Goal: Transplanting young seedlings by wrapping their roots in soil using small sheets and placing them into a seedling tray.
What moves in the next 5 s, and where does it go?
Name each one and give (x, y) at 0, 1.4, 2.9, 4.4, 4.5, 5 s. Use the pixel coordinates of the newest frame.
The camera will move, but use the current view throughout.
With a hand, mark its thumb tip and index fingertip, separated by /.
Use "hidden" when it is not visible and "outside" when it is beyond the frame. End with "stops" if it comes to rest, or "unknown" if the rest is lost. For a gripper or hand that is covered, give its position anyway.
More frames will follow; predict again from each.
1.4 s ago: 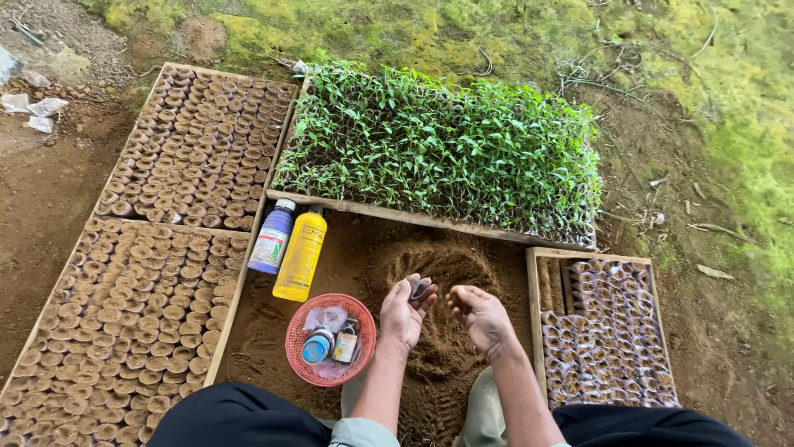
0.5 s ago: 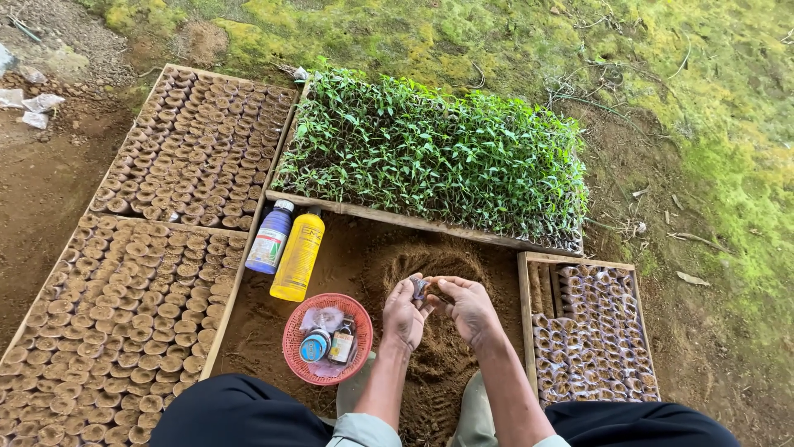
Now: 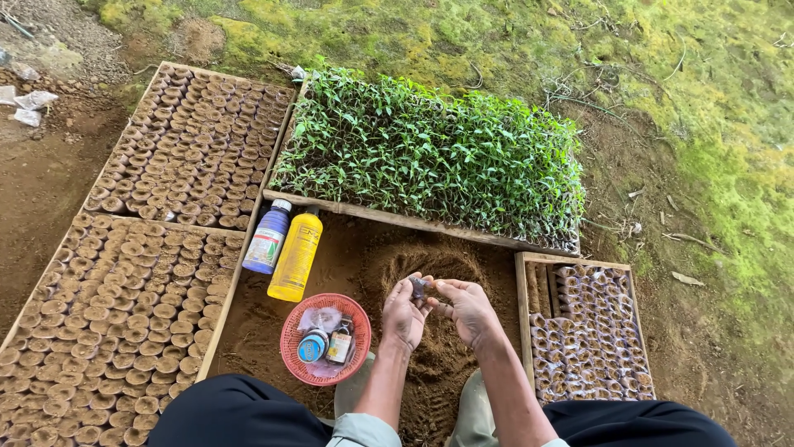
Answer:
right hand: (437, 280)/(432, 281) (428, 303)/(428, 297) (418, 298)/(414, 298) (445, 302)/(438, 301) (452, 287)/(445, 286) (427, 274)/(423, 274)

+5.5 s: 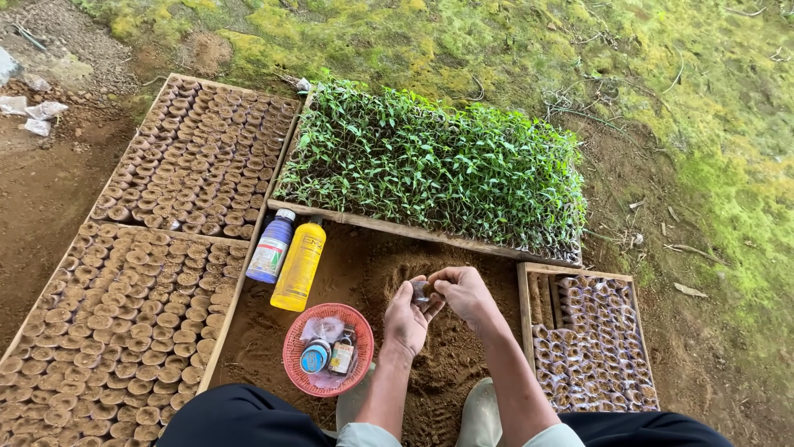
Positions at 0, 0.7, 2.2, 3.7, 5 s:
small clear plastic soil sleeve: (422, 292) (423, 294) (424, 291) (424, 295) (435, 308)
left hand: (403, 280)/(419, 276) (405, 281)/(421, 277) (410, 285)/(423, 283) (406, 288)/(419, 281) (427, 292)/(438, 296)
right hand: (437, 283)/(428, 281) (437, 285)/(429, 272) (433, 300)/(434, 283) (456, 293)/(453, 286) (437, 300)/(436, 294)

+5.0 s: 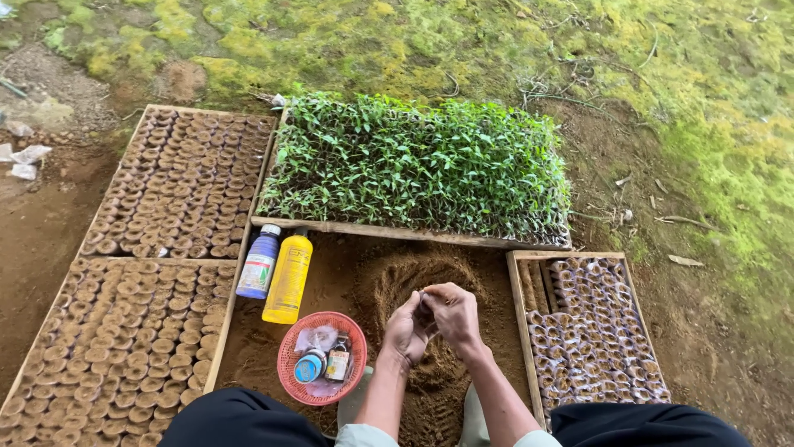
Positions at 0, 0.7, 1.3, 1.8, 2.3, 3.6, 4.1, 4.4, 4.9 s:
small clear plastic soil sleeve: (423, 307) (470, 322) (521, 312) (524, 309) (523, 302) hidden hidden hidden hidden
small clear plastic soil sleeve: hidden hidden hidden hidden hidden hidden hidden (331, 320) (388, 309)
left hand: (414, 292)/(425, 295) (460, 306)/(470, 316) (508, 313)/(502, 310) (514, 309)/(518, 300) (513, 307)/(517, 297) (352, 357)/(356, 358) (342, 360)/(345, 356) (340, 356)/(348, 348) (362, 326)/(366, 329)
right hand: (423, 299)/(421, 293) (477, 315)/(471, 308) (534, 307)/(530, 303) (527, 307)/(523, 305) (532, 301)/(531, 297) (344, 328)/(345, 331) (334, 325)/(337, 331) (341, 324)/(335, 323) (400, 311)/(398, 315)

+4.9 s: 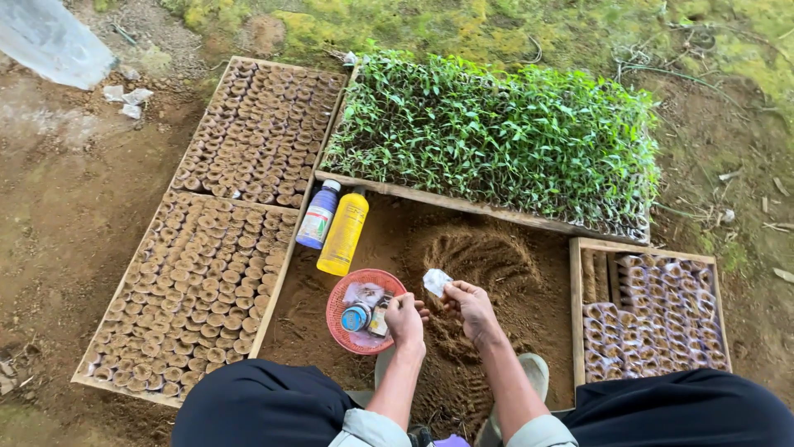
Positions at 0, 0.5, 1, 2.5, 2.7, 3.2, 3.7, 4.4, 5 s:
small clear plastic soil sleeve: (435, 282) (464, 290) (471, 304) (473, 283) (472, 281) (463, 284) (464, 277) (469, 289) (456, 293)
left hand: (409, 295)/(413, 298) (446, 294)/(451, 301) (445, 281)/(459, 300) (478, 297)/(474, 282) (475, 295)/(472, 288) (459, 289)/(461, 291) (465, 290)/(467, 290) (456, 278)/(461, 281) (447, 287)/(448, 288)
right hand: (448, 285)/(445, 289) (474, 292)/(473, 298) (483, 309)/(480, 315) (476, 281)/(473, 287) (476, 279)/(470, 284) (470, 279)/(468, 285) (470, 284)/(474, 280) (478, 296)/(476, 287) (483, 288)/(489, 289)

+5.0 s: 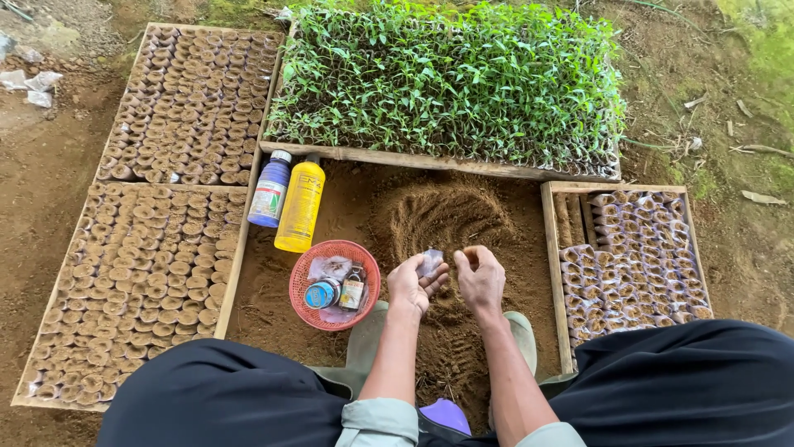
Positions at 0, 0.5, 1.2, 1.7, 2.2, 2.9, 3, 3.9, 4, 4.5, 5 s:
small clear plastic soil sleeve: (429, 263) (421, 263) (423, 261) (428, 262) (429, 264) (448, 249) (446, 250) (442, 253) (444, 254) (437, 257) (437, 257)
left hand: (419, 258)/(420, 259) (412, 258)/(416, 262) (406, 254)/(412, 263) (413, 255)/(419, 264) (415, 255)/(420, 262) (444, 261)/(446, 261) (440, 260)/(442, 261) (441, 263)/(436, 251) (441, 263)/(438, 255) (430, 263)/(431, 261) (436, 265)/(439, 267)
right hand: (455, 254)/(461, 255) (438, 301)/(441, 288) (446, 252)/(444, 255) (433, 263)/(431, 266) (433, 266)/(432, 269) (449, 244)/(449, 255) (447, 245)/(448, 256) (443, 249)/(446, 262) stops

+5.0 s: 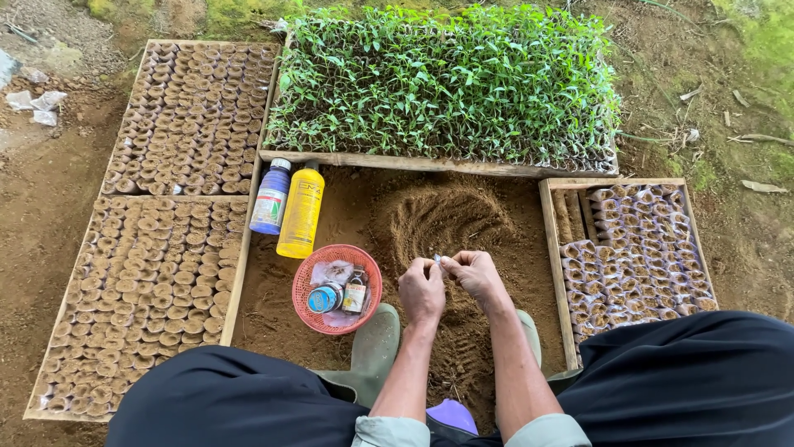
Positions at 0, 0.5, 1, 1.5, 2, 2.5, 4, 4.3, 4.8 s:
small clear plastic soil sleeve: (438, 261) (441, 265) (442, 262) (441, 260) (446, 261) (445, 260) (457, 269) (450, 266) (443, 269)
right hand: (441, 259)/(446, 270) (458, 245)/(456, 255) (450, 253)/(445, 256) (446, 253)/(441, 259) (450, 263)/(449, 263) (453, 258)/(452, 255) (469, 257)/(467, 259) (451, 275)/(455, 270) (463, 255)/(464, 257)

